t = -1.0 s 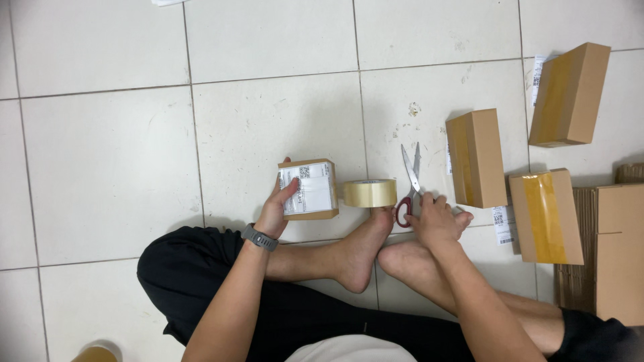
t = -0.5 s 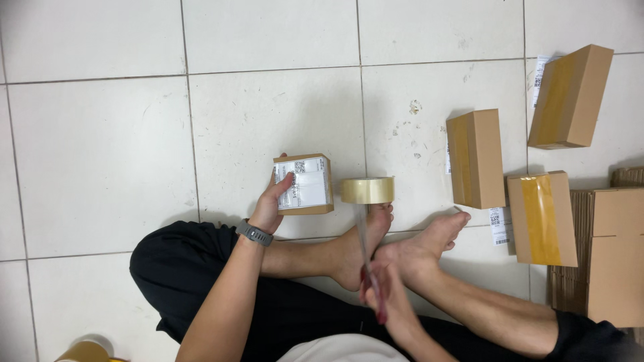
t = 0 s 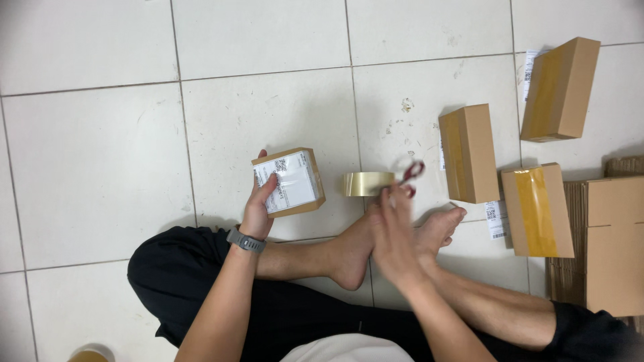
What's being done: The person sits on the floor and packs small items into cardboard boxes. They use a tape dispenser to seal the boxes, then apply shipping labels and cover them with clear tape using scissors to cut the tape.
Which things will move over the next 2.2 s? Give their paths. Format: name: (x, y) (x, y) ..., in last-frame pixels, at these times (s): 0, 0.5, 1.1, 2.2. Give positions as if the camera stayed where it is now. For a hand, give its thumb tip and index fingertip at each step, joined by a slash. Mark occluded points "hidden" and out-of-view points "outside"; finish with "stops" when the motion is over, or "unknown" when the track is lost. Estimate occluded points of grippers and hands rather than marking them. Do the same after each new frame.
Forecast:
red-handled scissors: (401, 184) (394, 148) stops
cardboard box with yellow tape: (468, 154) (468, 154) (307, 161) (315, 171)
white shipping label: (442, 157) (449, 146) (456, 135) (310, 177)
left hand: (273, 176)/(264, 157) (38, 206)/(65, 161) (312, 175)/(288, 139) (315, 191)/(312, 164)
right hand: (366, 218)/(375, 191) (410, 162)/(446, 131) (430, 154)/(446, 117) (366, 192)/(372, 178)

